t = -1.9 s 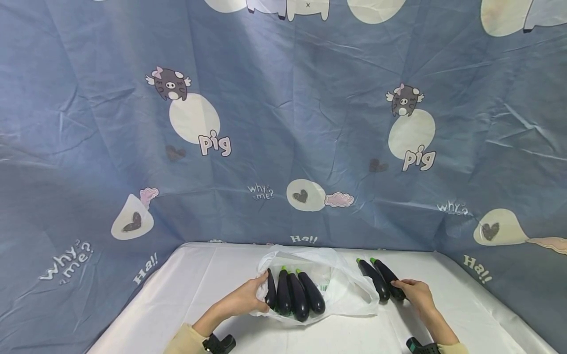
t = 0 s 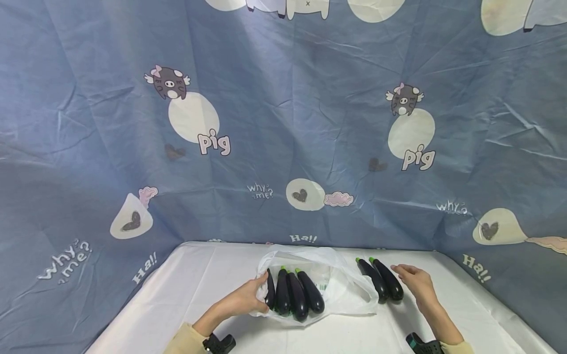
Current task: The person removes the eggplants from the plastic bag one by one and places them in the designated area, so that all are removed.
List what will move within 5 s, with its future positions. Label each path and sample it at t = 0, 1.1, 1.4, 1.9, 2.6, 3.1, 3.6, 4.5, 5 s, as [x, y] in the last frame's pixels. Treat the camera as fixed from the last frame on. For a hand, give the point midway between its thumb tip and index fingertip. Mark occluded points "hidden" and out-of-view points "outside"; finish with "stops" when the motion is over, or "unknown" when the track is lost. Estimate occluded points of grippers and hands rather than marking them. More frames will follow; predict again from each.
right hand: [391, 266] [362, 266] [354, 271] [343, 278] [331, 284] [322, 284] [315, 287] [310, 292] [309, 295]

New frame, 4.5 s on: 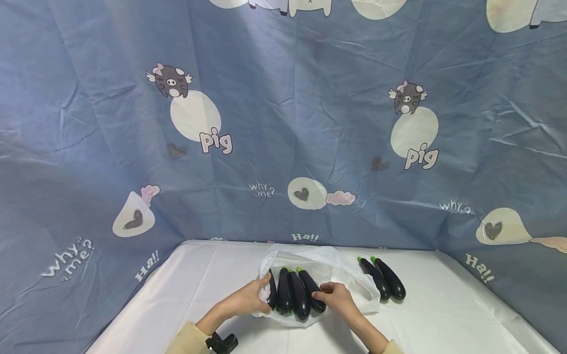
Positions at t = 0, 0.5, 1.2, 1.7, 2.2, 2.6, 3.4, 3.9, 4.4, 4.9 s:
dark purple eggplant: [312, 290] [312, 290] [319, 291] [322, 294] [326, 294] [329, 293] [343, 279] [359, 269] [377, 265] [387, 263]
right hand: [311, 291] [310, 294] [317, 294] [321, 297] [325, 297] [330, 296] [344, 282] [359, 272] [377, 266] [388, 265]

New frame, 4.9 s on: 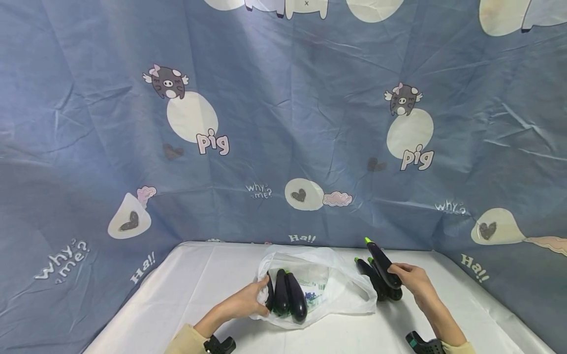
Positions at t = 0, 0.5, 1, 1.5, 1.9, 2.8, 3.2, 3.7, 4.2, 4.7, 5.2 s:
dark purple eggplant: [384, 264] [393, 266] [399, 269] [402, 272] [401, 277] stops
right hand: [385, 265] [394, 268] [399, 271] [401, 275] [401, 282] [402, 284] [402, 283] [403, 281] [406, 275] [398, 266] [379, 263]

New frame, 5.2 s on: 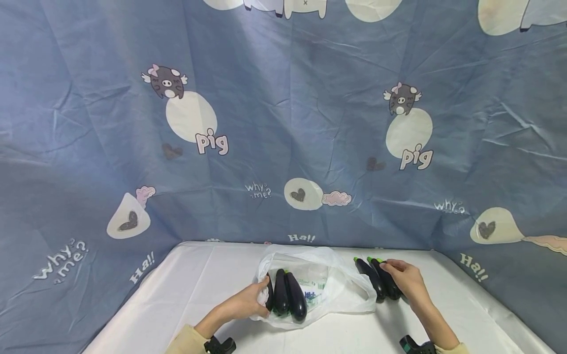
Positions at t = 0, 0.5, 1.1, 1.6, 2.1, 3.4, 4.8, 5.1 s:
dark purple eggplant: [296, 296] [296, 296] [296, 296] [296, 296] [296, 296] [296, 295] [307, 294] [309, 295]
right hand: [378, 263] [362, 266] [342, 278] [329, 285] [316, 288] [293, 300] [307, 298] [309, 299]

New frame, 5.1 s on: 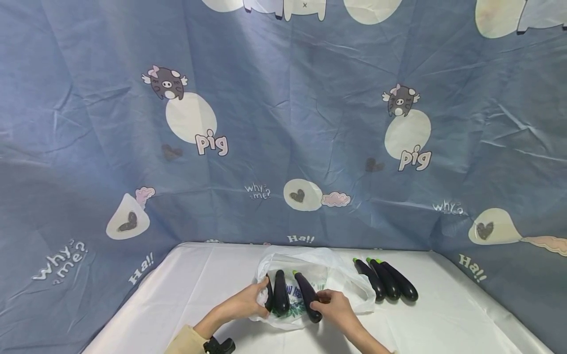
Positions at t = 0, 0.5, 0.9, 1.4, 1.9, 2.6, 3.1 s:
dark purple eggplant: [308, 296] [317, 296] [324, 294] [331, 288] [350, 272] [376, 263] [393, 263]
right hand: [308, 300] [318, 299] [326, 296] [333, 289] [353, 274] [379, 264] [397, 264]

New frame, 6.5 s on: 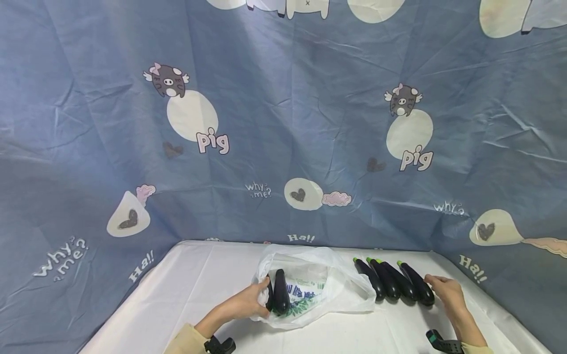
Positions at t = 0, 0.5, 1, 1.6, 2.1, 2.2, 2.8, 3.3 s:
right hand: [421, 278] [417, 270] [399, 266] [377, 268] [365, 273] [362, 273] [347, 277] [330, 286]

